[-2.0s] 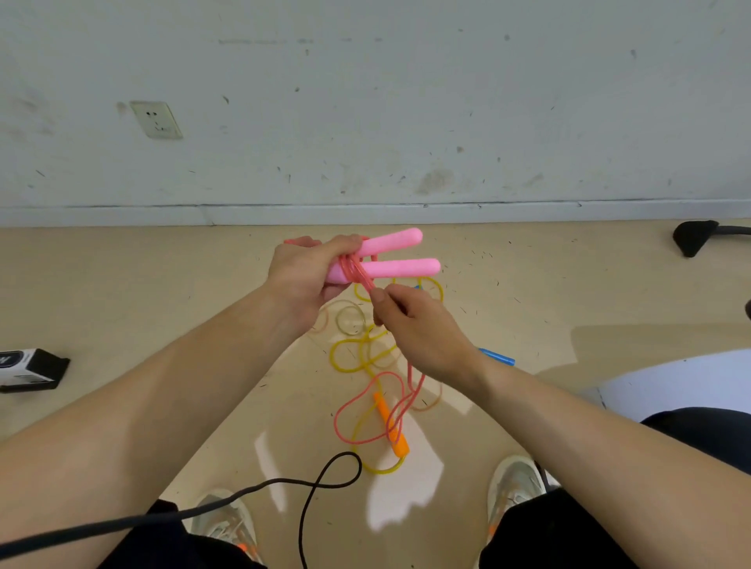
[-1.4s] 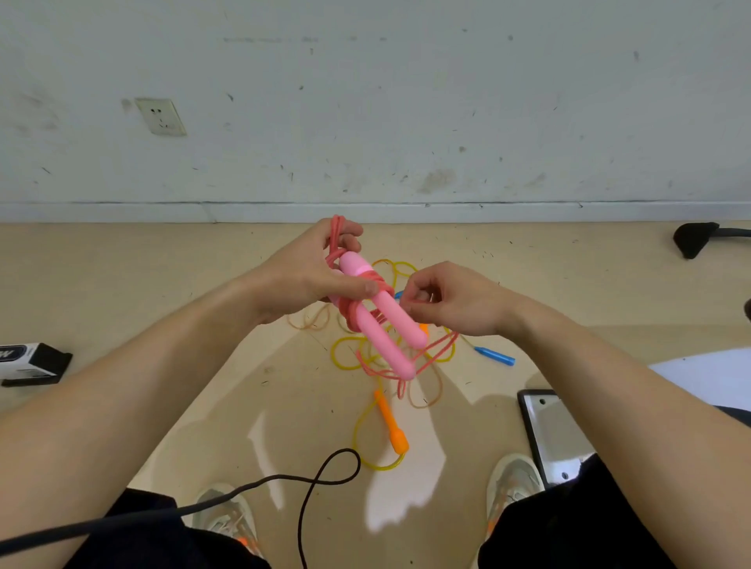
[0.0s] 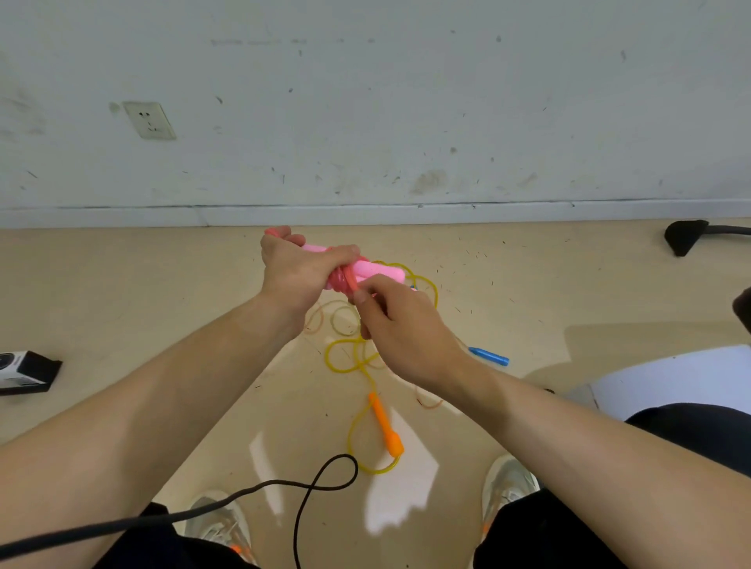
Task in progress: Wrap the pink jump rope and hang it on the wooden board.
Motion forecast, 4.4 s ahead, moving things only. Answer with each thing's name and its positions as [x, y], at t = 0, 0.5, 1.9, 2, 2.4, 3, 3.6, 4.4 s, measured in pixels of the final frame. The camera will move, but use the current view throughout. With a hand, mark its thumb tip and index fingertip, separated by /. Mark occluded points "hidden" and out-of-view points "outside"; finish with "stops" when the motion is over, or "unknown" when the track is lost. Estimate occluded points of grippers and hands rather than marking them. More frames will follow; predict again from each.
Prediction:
pink jump rope: [349, 273] [342, 271] [358, 278] [358, 280] [358, 288] [350, 259] [366, 327] [364, 340]
left hand: [364, 248]/[299, 230] [342, 248]/[339, 255] [359, 257]/[296, 226] [360, 257]/[298, 240] [378, 268]/[304, 249] [347, 240]/[351, 244] [370, 312]/[363, 251] [380, 343]/[371, 254]
right hand: [361, 287]/[356, 310] [359, 290]/[402, 325] [378, 292]/[371, 310] [376, 294]/[376, 312] [375, 295]/[365, 301] [361, 285]/[385, 330] [392, 343]/[431, 327] [384, 326]/[418, 319]

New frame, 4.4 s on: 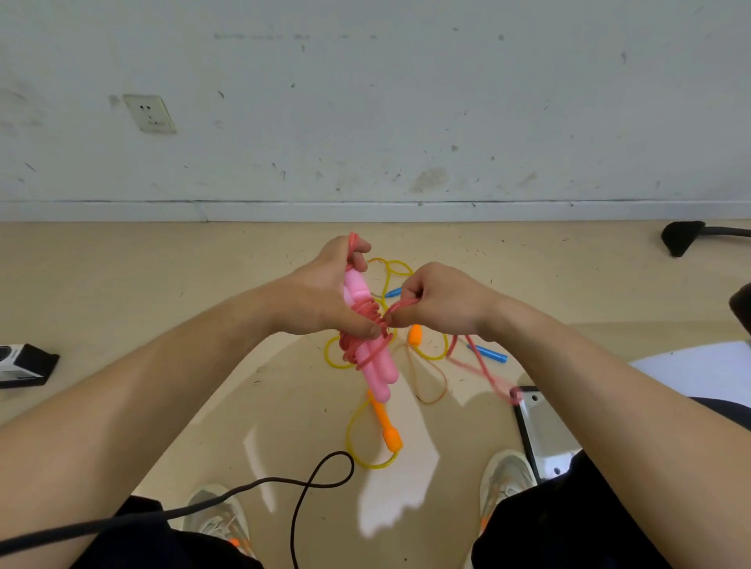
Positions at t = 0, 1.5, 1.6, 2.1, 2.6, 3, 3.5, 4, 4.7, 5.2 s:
pink jump rope: [367, 332] [361, 243] [364, 243] [360, 247] [361, 277] [356, 251] [370, 255] [378, 268] [391, 272] [384, 267]
left hand: [384, 334]/[375, 248] [348, 231]/[302, 222] [347, 227]/[324, 228] [354, 228]/[366, 230] [368, 268]/[340, 242] [360, 230]/[301, 207] [386, 255]/[316, 219] [403, 274]/[343, 257] [399, 272]/[364, 238] [393, 264]/[360, 236]
right hand: [387, 318]/[421, 312] [372, 277]/[371, 291] [369, 276]/[370, 295] [367, 277]/[374, 310] [404, 281]/[411, 297] [409, 259]/[417, 279] [405, 263]/[421, 267] [411, 257]/[414, 269] [420, 269]/[424, 292] [411, 265]/[421, 293]

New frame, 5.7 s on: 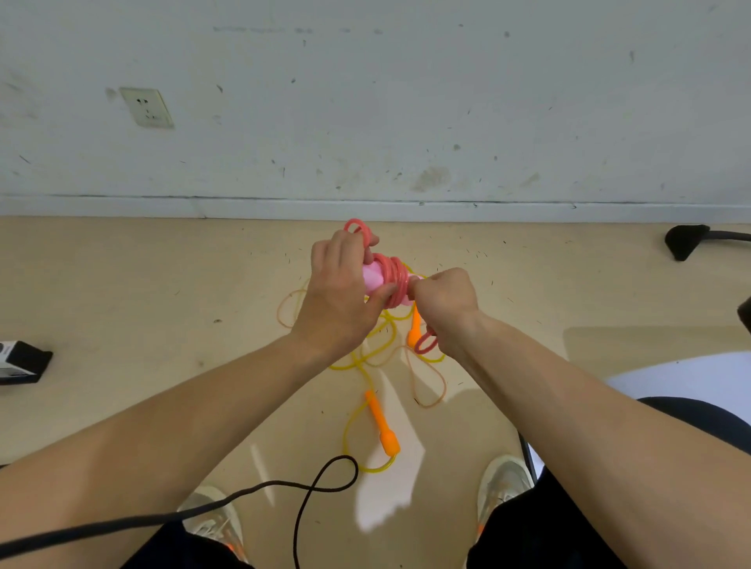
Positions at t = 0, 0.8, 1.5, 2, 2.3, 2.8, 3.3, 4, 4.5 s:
pink jump rope: [387, 278] [370, 292] [384, 307] [403, 307] [405, 302] [405, 306] [408, 312] [409, 326] [415, 354]
left hand: [392, 282]/[370, 245] [381, 276]/[360, 239] [389, 277]/[380, 233] [353, 225]/[380, 237] [361, 230]/[381, 241] [367, 254]/[382, 266] [364, 269]/[386, 273] [362, 288]/[385, 286] [381, 316]/[386, 315]
right hand: [412, 285]/[417, 296] [402, 279]/[372, 300] [397, 233]/[389, 262] [412, 198]/[389, 283] [394, 220]/[413, 278] [409, 232]/[424, 276] [403, 247]/[431, 283] [386, 258]/[426, 296] [363, 280]/[427, 314]

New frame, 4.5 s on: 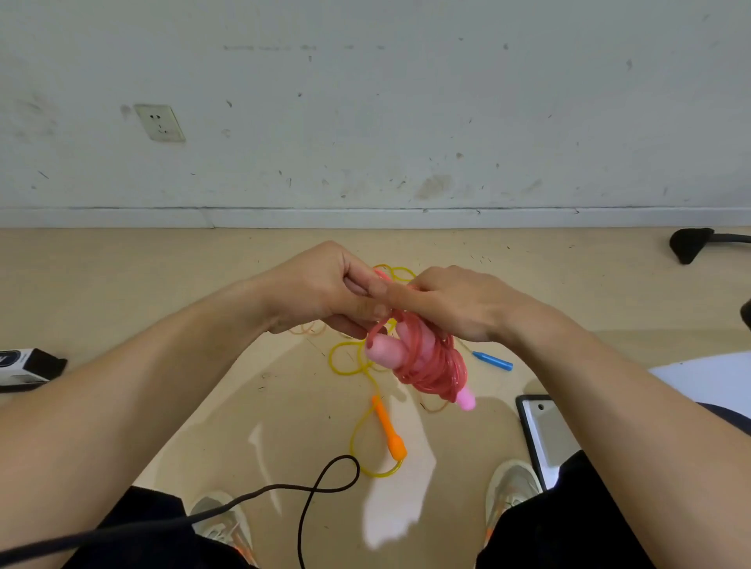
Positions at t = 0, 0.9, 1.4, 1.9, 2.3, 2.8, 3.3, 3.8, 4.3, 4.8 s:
pink jump rope: [420, 354] [414, 337] [388, 330] [385, 327] [390, 329] [380, 321] [371, 309] [351, 229] [361, 107] outside
left hand: [387, 318]/[392, 317] [396, 268]/[392, 267] [368, 243]/[366, 252] [365, 233]/[365, 248] [356, 237]/[356, 246] [352, 226]/[355, 240] [371, 249]/[379, 245] [328, 163]/[334, 164] [340, 7]/[337, 6] outside
right hand: [370, 284]/[431, 317] [406, 263]/[402, 303] [373, 277]/[378, 297] [369, 268]/[357, 276] [387, 285]/[396, 306] [383, 275]/[383, 300] [384, 260]/[379, 289] [352, 180]/[346, 183] [353, 29]/[349, 32] outside

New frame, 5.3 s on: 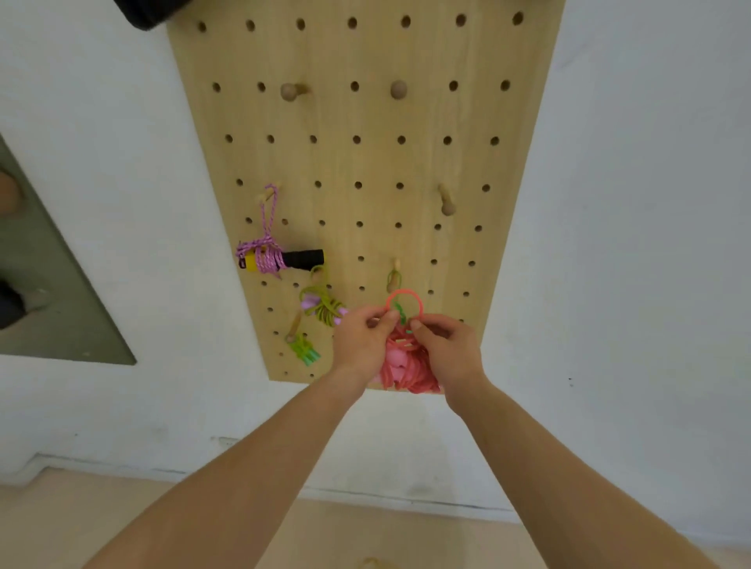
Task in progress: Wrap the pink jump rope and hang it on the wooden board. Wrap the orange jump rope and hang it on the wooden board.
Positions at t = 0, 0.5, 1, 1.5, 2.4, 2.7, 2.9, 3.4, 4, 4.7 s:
pink jump rope: [407, 361] [444, 272] [449, 253] [445, 250] [445, 250] [445, 250] hidden hidden hidden hidden
orange-handled jump rope with yellow cord: [375, 563] [375, 563] [375, 563] [375, 563] [375, 563] [375, 563] [375, 563] [375, 563] [375, 563] outside
left hand: [394, 312]/[400, 320] [428, 218]/[429, 230] [435, 203]/[438, 214] [424, 222]/[425, 223] [315, 366]/[310, 366] [316, 454]/[315, 457] [331, 520]/[330, 517] outside outside outside
right hand: [413, 324]/[408, 323] [457, 233]/[449, 239] [456, 216]/[448, 222] [471, 236]/[476, 225] [380, 361]/[384, 354] [356, 452]/[361, 439] [357, 522]/[361, 509] outside outside outside

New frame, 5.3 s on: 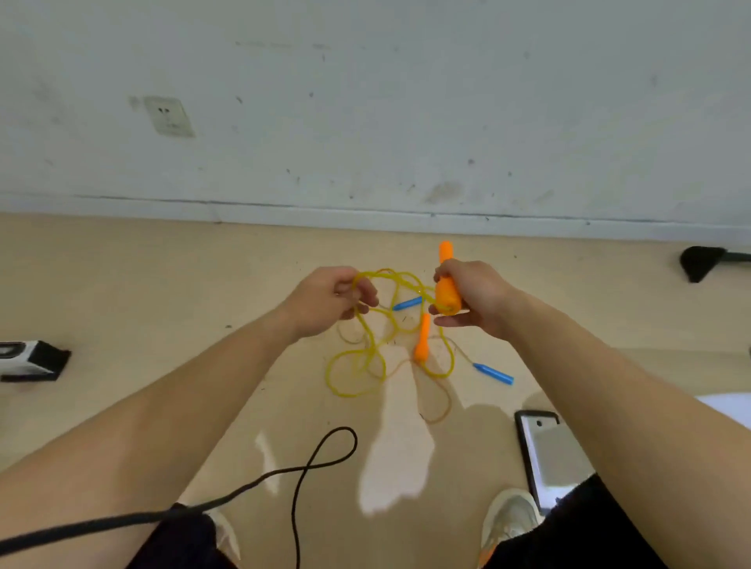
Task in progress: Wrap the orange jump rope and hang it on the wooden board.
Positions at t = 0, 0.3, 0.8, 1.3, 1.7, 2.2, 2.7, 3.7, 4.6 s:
orange-handled jump rope with yellow cord: [411, 314] [396, 313] [417, 280] [419, 299] [403, 299] [419, 318] [428, 302] [423, 304] [420, 309]
left hand: [355, 296]/[370, 299] [352, 246]/[368, 238] [377, 350]/[368, 361] [348, 280]/[358, 280] [342, 239]/[350, 244] [375, 320]/[395, 317] [337, 328]/[327, 338] [390, 313]/[391, 324] [335, 253]/[346, 260]
right hand: [436, 272]/[435, 282] [393, 285]/[373, 312] [453, 213]/[448, 225] [454, 266]/[463, 270] [373, 302]/[391, 291] [409, 245]/[401, 263] [457, 219]/[455, 235] [423, 232]/[419, 247] [419, 286]/[411, 292]

